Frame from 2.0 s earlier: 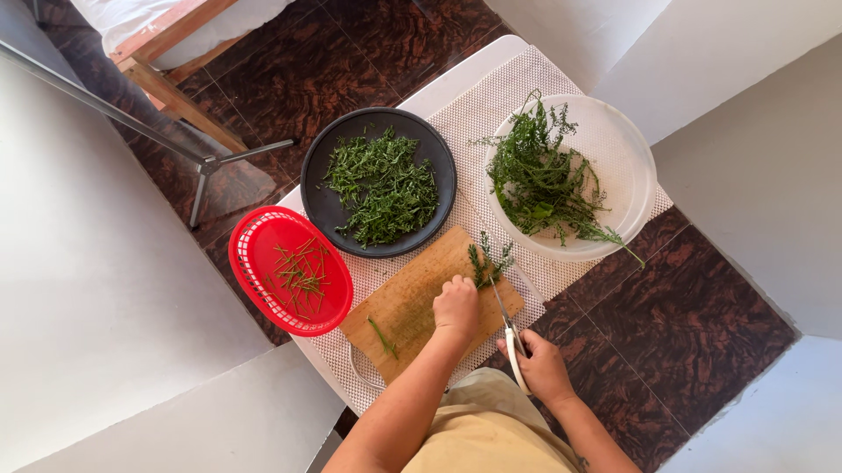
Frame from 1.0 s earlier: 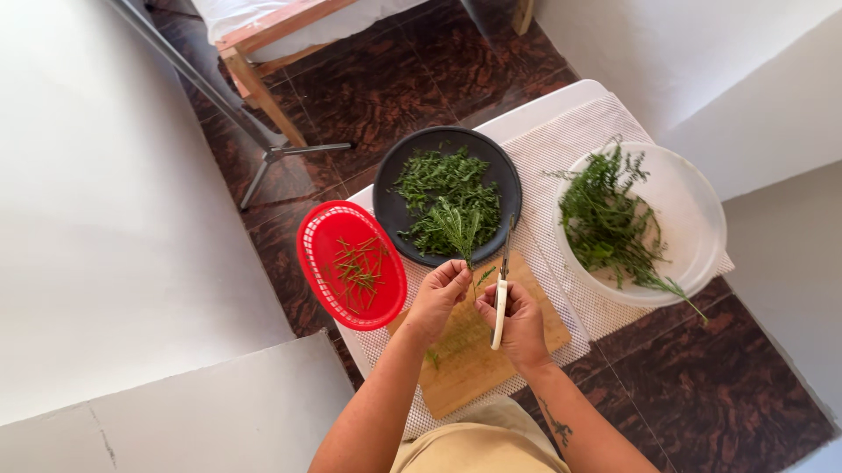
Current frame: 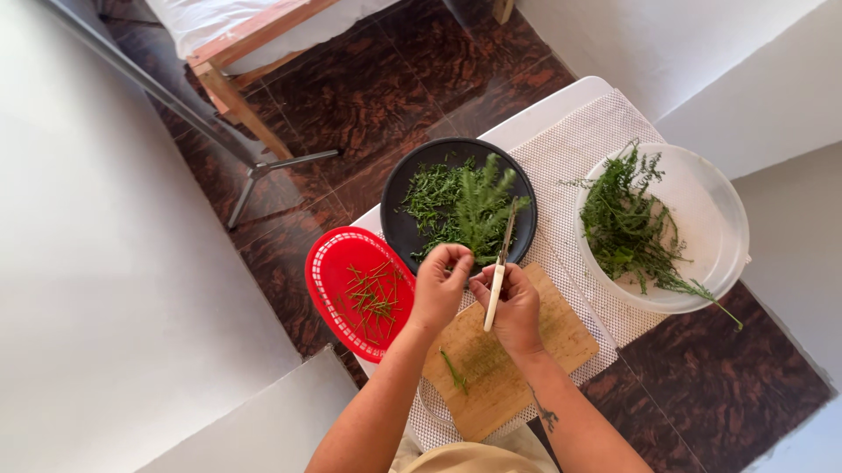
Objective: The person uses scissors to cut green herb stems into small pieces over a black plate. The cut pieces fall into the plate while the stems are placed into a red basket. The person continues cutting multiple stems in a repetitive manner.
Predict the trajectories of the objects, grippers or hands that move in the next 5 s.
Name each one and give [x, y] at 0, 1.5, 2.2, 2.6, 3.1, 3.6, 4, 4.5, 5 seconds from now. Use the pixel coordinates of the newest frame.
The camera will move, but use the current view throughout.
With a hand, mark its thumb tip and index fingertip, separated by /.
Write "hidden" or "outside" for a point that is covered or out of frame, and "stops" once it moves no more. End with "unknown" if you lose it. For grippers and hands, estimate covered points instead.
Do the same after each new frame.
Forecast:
white-handled scissors: [500, 267] [482, 296] [475, 299] [475, 301] [502, 288] [514, 275] [514, 268] [512, 266] [502, 269]
green herb sprig: [483, 210] [436, 195] [433, 198] [433, 201] [473, 199] [470, 193] [470, 198] [466, 198] [462, 199]
left hand: [470, 257]/[469, 257] [446, 234]/[447, 234] [445, 236]/[446, 237] [446, 238]/[447, 239] [457, 240]/[462, 242] stops
right hand: [476, 284]/[482, 277] [473, 305]/[473, 316] [461, 308]/[483, 328] [462, 309]/[483, 332] [493, 296]/[500, 313] [511, 280]/[508, 300] [509, 273]/[509, 293] [507, 274]/[508, 290] [498, 279]/[499, 291]

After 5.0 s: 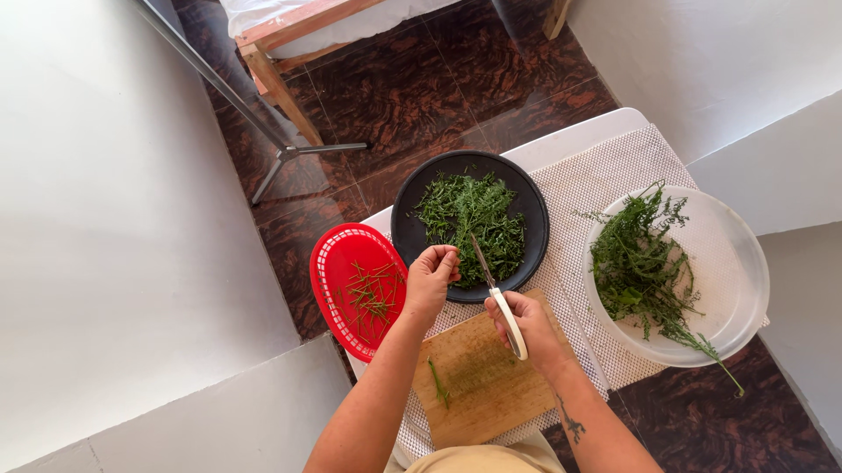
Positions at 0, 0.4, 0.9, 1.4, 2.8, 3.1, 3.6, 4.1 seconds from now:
green herb sprig: [467, 214] [463, 213] [460, 211] [462, 203] [461, 232] [461, 232] [456, 230] [451, 229]
left hand: [453, 252]/[458, 252] [452, 249]/[456, 250] [452, 248]/[456, 250] [456, 251]/[460, 250] [443, 267]/[448, 267] stops
right hand: [489, 300]/[489, 313] [485, 304]/[489, 316] [479, 307]/[485, 319] [480, 307]/[487, 321] [501, 288]/[495, 309] [495, 291]/[491, 310] [491, 293]/[489, 310] [479, 307]/[480, 316]

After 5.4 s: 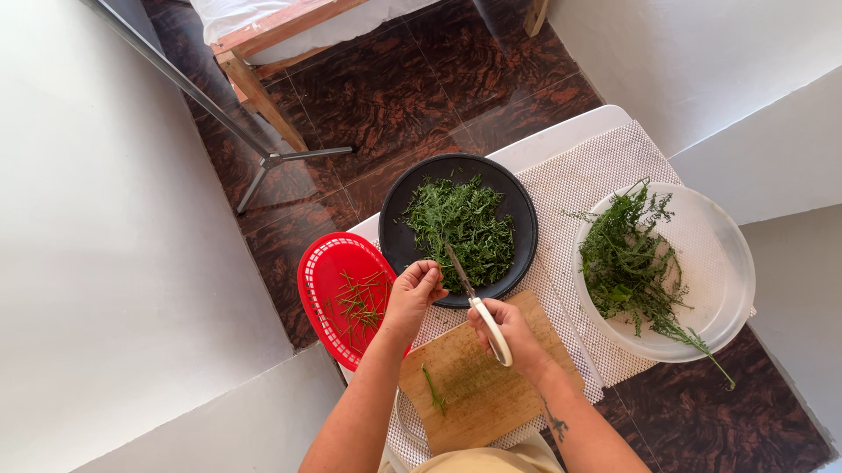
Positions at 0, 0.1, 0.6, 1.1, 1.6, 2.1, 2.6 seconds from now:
white-handled scissors: [475, 301] [483, 299] [510, 281] [511, 285] [502, 292] [499, 293] [489, 300]
green herb sprig: [439, 230] [441, 234] [455, 258] [454, 256] [452, 257] [449, 258] [445, 260]
left hand: [434, 269]/[440, 269] [434, 271]/[439, 270] [434, 288]/[438, 290] stops
right hand: [471, 310]/[471, 323] [478, 306]/[475, 321] [507, 284]/[505, 307] [505, 288]/[504, 310] [499, 295]/[499, 318] [492, 301]/[496, 319] [486, 310]/[488, 324]

